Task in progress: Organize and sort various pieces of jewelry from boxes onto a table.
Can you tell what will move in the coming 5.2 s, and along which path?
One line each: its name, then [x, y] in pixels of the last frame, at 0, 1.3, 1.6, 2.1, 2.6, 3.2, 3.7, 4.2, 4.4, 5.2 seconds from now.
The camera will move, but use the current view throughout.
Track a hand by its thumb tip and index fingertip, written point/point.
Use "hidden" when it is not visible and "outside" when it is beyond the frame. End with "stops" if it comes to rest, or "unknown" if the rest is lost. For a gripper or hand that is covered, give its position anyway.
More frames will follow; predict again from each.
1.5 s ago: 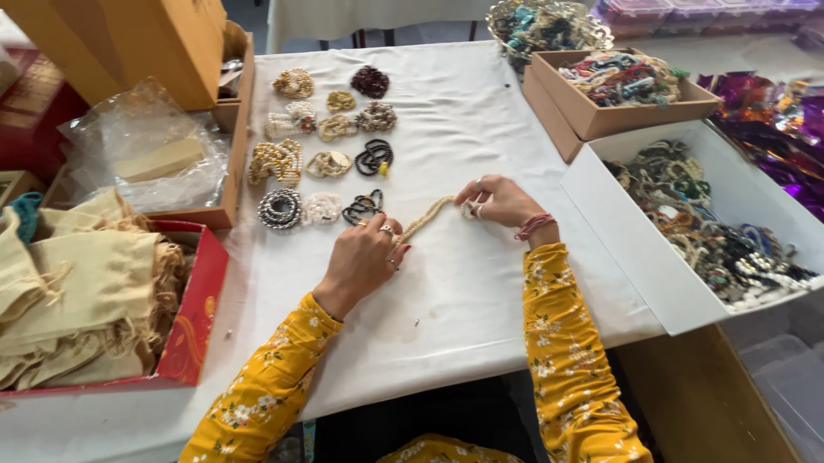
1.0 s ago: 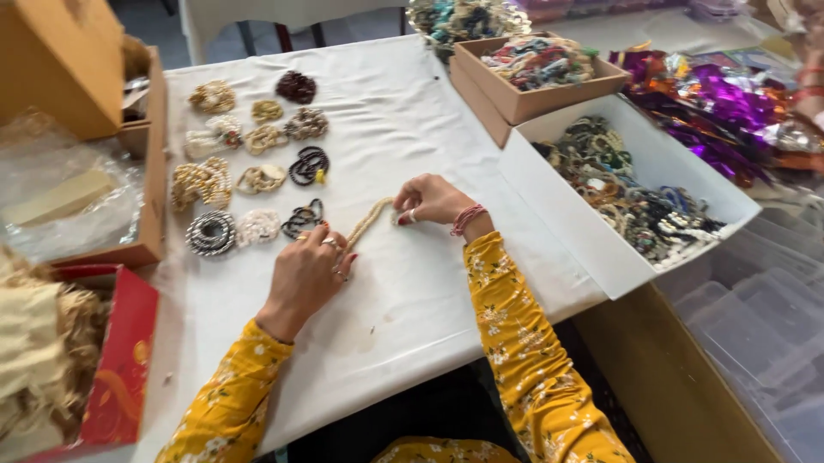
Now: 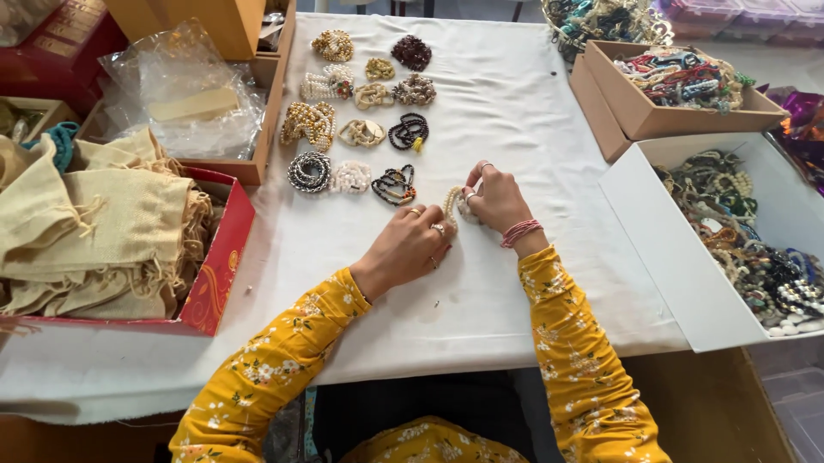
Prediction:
cream bead necklace: [453, 201] [450, 210] [450, 208] [452, 210] [444, 215] [443, 207] [442, 212] [448, 222] [445, 219] [434, 203]
left hand: [445, 245]/[445, 234] [448, 247]/[450, 227] [448, 250]/[445, 224] [447, 245]/[446, 214] [442, 236]/[439, 224] [438, 235]/[435, 221] [433, 230]/[434, 222] [428, 226]/[426, 212] [422, 229]/[430, 201] [466, 268]/[458, 216]
right hand: [465, 190]/[472, 184] [459, 213]/[460, 196] [457, 210]/[460, 198] [459, 206]/[460, 197] [466, 221]/[451, 208] [444, 217]/[438, 197] [439, 220]/[453, 207] [446, 206]/[458, 203] [461, 196]/[469, 194] [472, 201]/[470, 191]

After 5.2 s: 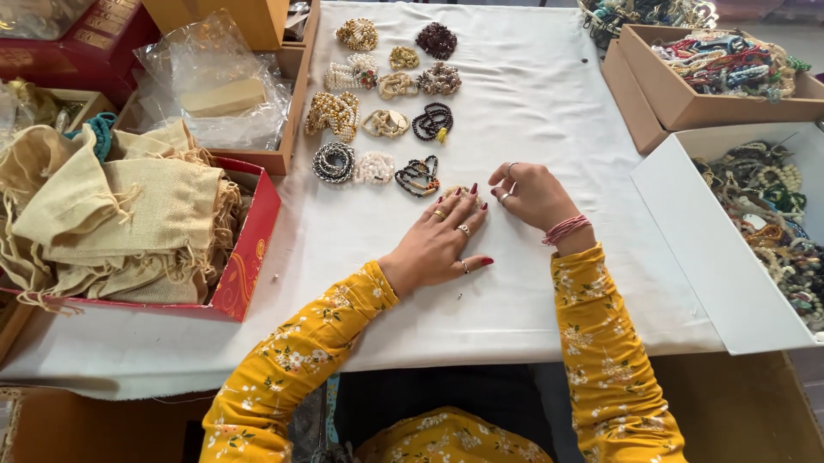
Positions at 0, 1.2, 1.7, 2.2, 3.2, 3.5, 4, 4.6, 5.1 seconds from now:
cream bead necklace: [458, 194] hidden outside [406, 34] stops
black and cream twisted necklace: hidden hidden hidden hidden hidden hidden hidden [809, 168] outside
right hand: [497, 192]/[495, 183] [508, 59]/[502, 47] [390, 12]/[399, 23] [451, 16]/[455, 20] [801, 177]/[798, 170] [765, 190]/[758, 181] [782, 135]/[770, 137] outside outside

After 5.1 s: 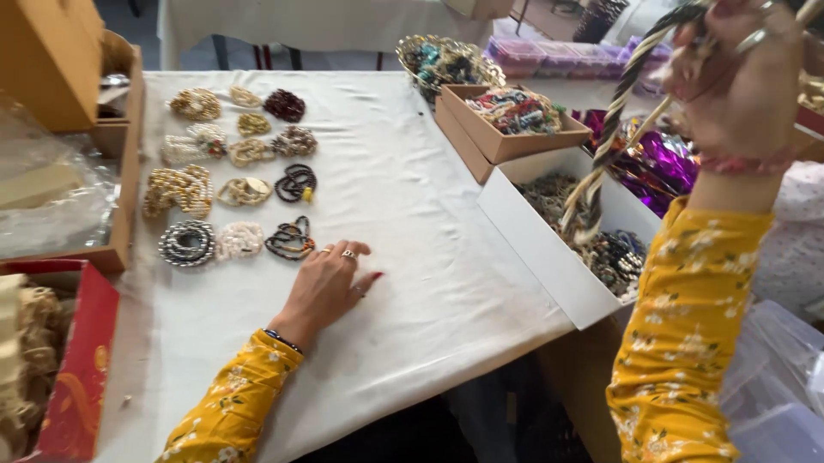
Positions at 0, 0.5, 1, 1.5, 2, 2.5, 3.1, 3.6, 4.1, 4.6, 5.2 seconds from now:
black and cream twisted necklace: [608, 135] [341, 288] [312, 229] [341, 272] [340, 275] [343, 270] [332, 264] [333, 255] stops
left hand: [375, 273]/[361, 256] [352, 248]/[364, 247] [252, 196]/[250, 218] [290, 274]/[268, 305] [328, 284]/[295, 266] [345, 301]/[309, 262] [339, 286]/[314, 262] stops
right hand: [724, 21]/[711, 27] [397, 195]/[386, 194] [403, 224]/[394, 217] [414, 214]/[412, 209] [409, 250]/[398, 230] [406, 250]/[403, 243] [387, 240]/[385, 236] [383, 256]/[380, 248] [407, 249]/[380, 248] [409, 250]/[388, 251] [397, 258]/[385, 256]

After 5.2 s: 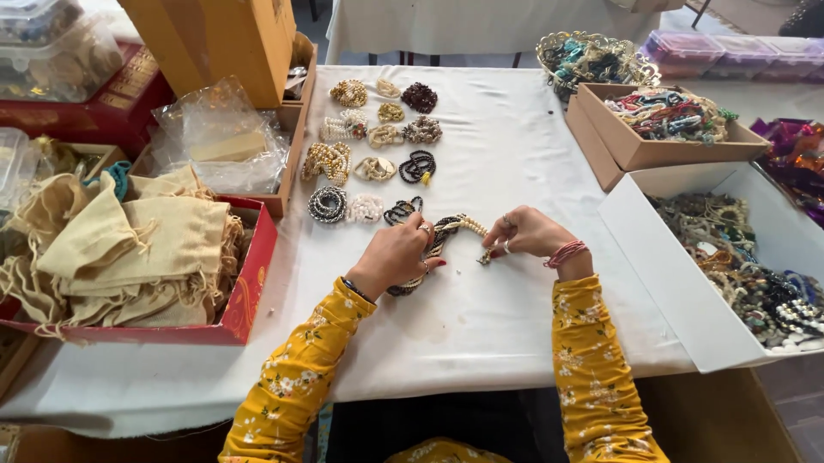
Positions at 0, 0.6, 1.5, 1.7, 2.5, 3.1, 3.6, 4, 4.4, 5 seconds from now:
black and cream twisted necklace: [440, 235] [445, 237] [455, 252] [456, 250] [455, 250] [459, 247] [458, 249] [469, 271] stops
left hand: [441, 266]/[423, 242] [453, 265]/[439, 235] [440, 266]/[456, 246] [448, 274]/[453, 243] [450, 269]/[448, 229] [445, 264]/[459, 247] [451, 271]/[453, 253] [466, 287]/[469, 270] [474, 266]/[462, 214] [476, 256]/[470, 210]
right hand: [500, 251]/[487, 246] [467, 246]/[480, 238] [467, 242]/[479, 239] [473, 241]/[477, 237] [471, 244]/[473, 236] [479, 237]/[481, 229] [476, 237]/[479, 230] [476, 242]/[475, 233] [477, 238]/[496, 234] [458, 313]/[475, 284]

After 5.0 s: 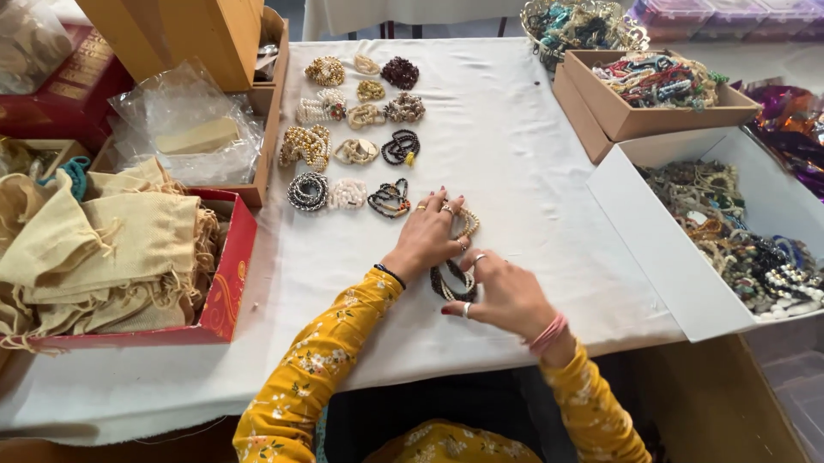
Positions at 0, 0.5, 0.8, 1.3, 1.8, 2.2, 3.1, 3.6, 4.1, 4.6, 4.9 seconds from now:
black and cream twisted necklace: [455, 260] [470, 250] [462, 242] [465, 235] [465, 240] [466, 237] [469, 221] [453, 219] stops
left hand: [466, 245]/[458, 198] [453, 247]/[465, 213] [446, 245]/[460, 197] [475, 271]/[451, 190] [465, 271]/[454, 186] [467, 270]/[467, 212] [459, 254]/[455, 185] [459, 210]/[437, 189] [461, 214]/[439, 193] [458, 230]/[449, 204] [458, 234]/[448, 196]
right hand: [449, 305]/[465, 274] [495, 254]/[486, 240] [477, 222]/[472, 211] [464, 218]/[455, 197] [464, 241]/[447, 202] [467, 234]/[454, 204] [464, 224]/[451, 214] [459, 217]/[444, 203] [463, 202]/[449, 195] [462, 200]/[458, 206] [459, 195]/[447, 196]

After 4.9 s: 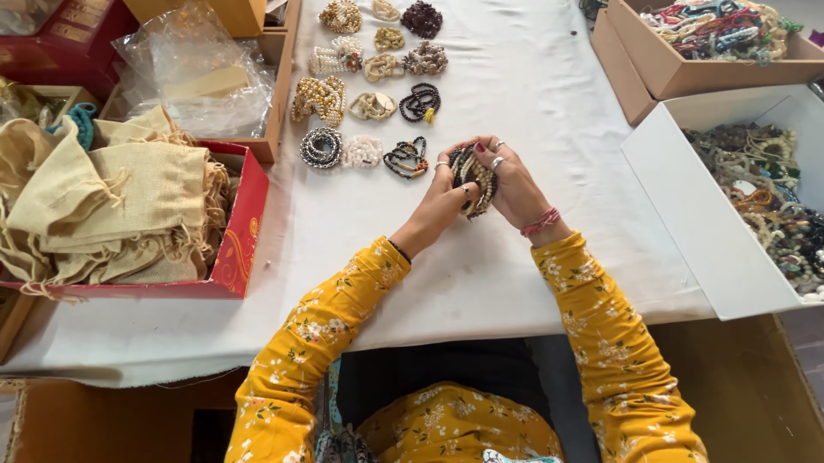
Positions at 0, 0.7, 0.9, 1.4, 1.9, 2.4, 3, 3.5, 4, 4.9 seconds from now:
black and cream twisted necklace: [472, 180] [472, 177] [461, 174] [431, 147] [447, 162] [444, 155] [496, 58] [467, 2] [468, 13] [460, 19]
left hand: [476, 190]/[468, 147] [487, 192]/[482, 161] [476, 184]/[470, 158] [448, 148]/[444, 129] [439, 138]/[438, 115] [433, 140]/[439, 128] [451, 241]/[452, 195] unknown
right hand: [480, 146]/[467, 147] [481, 140]/[465, 138] [470, 139]/[465, 133] [451, 169]/[447, 126] [464, 164]/[448, 138] [451, 177]/[445, 130] [497, 81]/[508, 49] [467, 18]/outside [471, 30]/[480, 7] [464, 149]/[472, 118]

